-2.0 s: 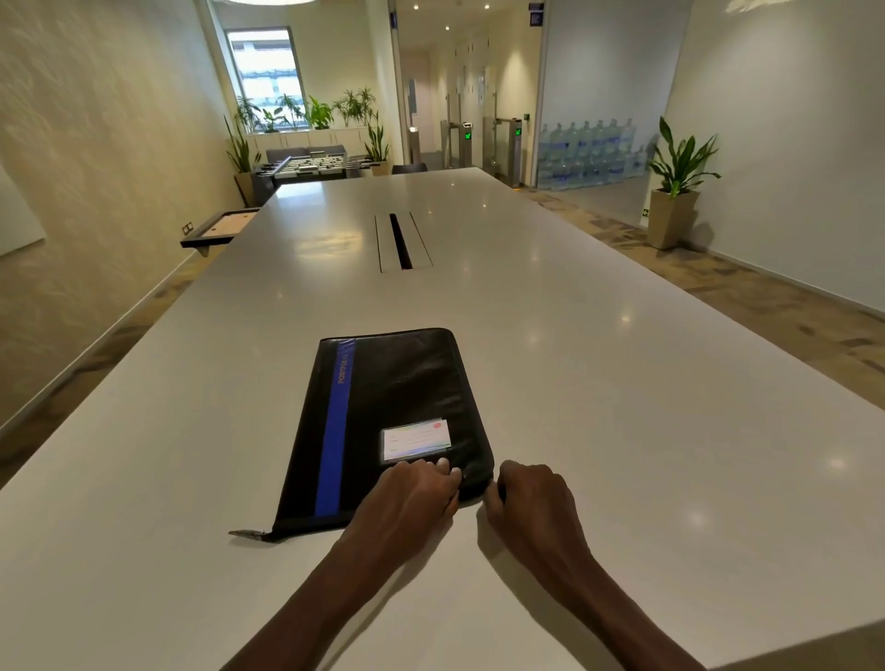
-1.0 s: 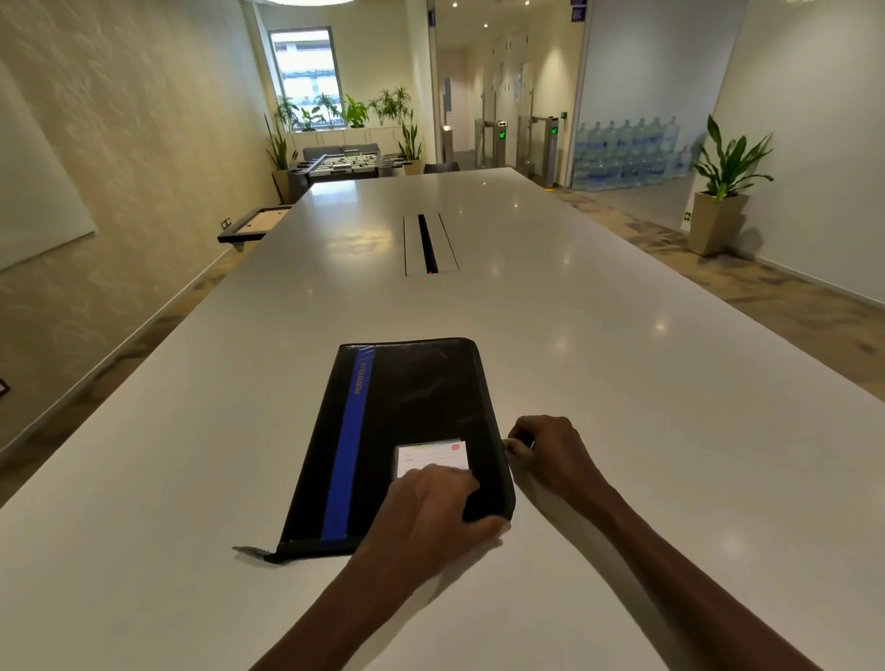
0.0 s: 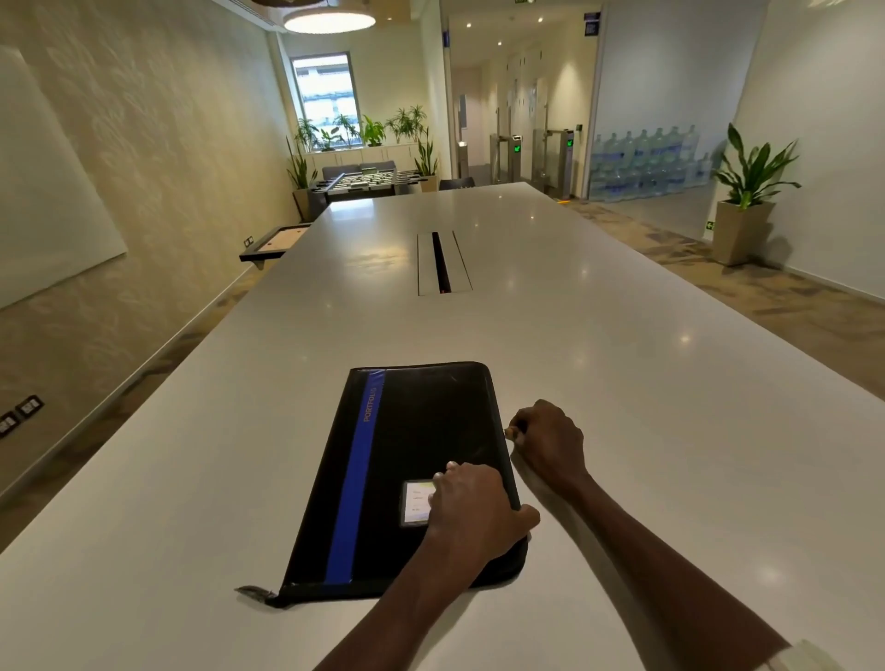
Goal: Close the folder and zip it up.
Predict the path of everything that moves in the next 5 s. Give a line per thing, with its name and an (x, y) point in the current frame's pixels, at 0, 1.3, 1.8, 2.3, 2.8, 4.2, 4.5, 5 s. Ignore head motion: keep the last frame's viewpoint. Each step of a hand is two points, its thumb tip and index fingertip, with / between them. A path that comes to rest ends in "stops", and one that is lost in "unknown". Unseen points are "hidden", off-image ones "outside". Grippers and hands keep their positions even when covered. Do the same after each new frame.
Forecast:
left hand: (532, 508)/(488, 495) (506, 438)/(476, 423) (499, 435)/(482, 427) (495, 387)/(484, 388) (494, 359)/(483, 360) (458, 352)/(452, 346) (457, 351)/(454, 348) (457, 348)/(444, 352)
right hand: (518, 425)/(513, 431) (508, 391)/(507, 398) (500, 369)/(502, 378) (498, 367)/(490, 368) (507, 368)/(493, 367) (480, 380)/(492, 386) (481, 382)/(496, 382) (468, 358)/(475, 360)

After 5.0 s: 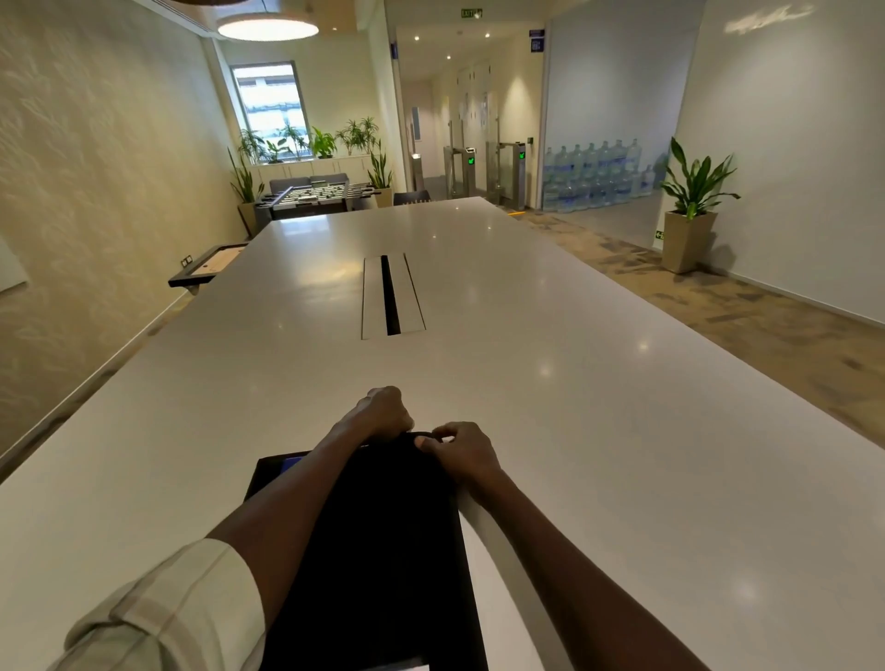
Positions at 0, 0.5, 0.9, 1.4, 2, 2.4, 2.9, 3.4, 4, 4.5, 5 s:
black zip portfolio folder with blue stripe: (348, 592) (356, 592) (352, 594) (349, 594) (348, 594) (351, 596) (350, 601) (341, 624) (333, 647) (327, 659) outside
left hand: (403, 423)/(387, 428) (366, 435)/(358, 435) (338, 434)/(332, 438) (296, 442)/(292, 442) (269, 442)/(268, 447) (266, 438)/(270, 443) (259, 489)/(267, 497) (248, 573)/(249, 568) outside/(226, 633) outside outside
right hand: (418, 440)/(428, 438) (425, 444)/(429, 444) (425, 446)/(429, 448) (423, 448)/(425, 451) (425, 449)/(425, 450) (426, 450)/(426, 448) (433, 471)/(441, 443) (426, 534)/(436, 496) (439, 617)/(452, 568) (436, 657)/(465, 666) outside/(352, 669)

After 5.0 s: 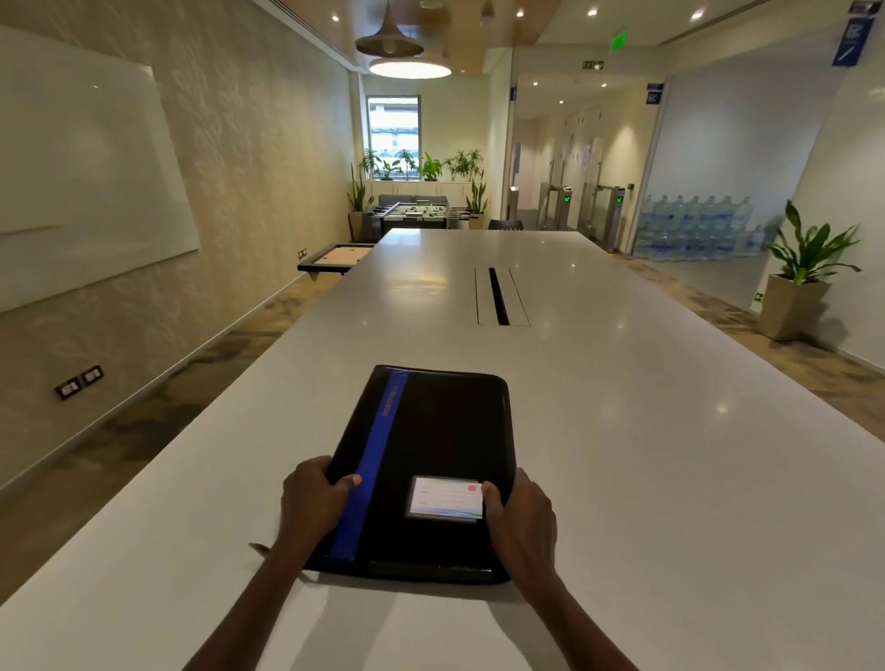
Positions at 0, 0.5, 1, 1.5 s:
black zip portfolio folder with blue stripe: (423, 463) (318, 464) (303, 475) (302, 475)
left hand: (356, 475)/(349, 471) (242, 476)/(229, 472) (229, 487)/(218, 480) (250, 486)/(232, 479)
right hand: (488, 479)/(501, 482) (373, 479)/(399, 471) (358, 490)/(383, 483) (359, 489)/(378, 493)

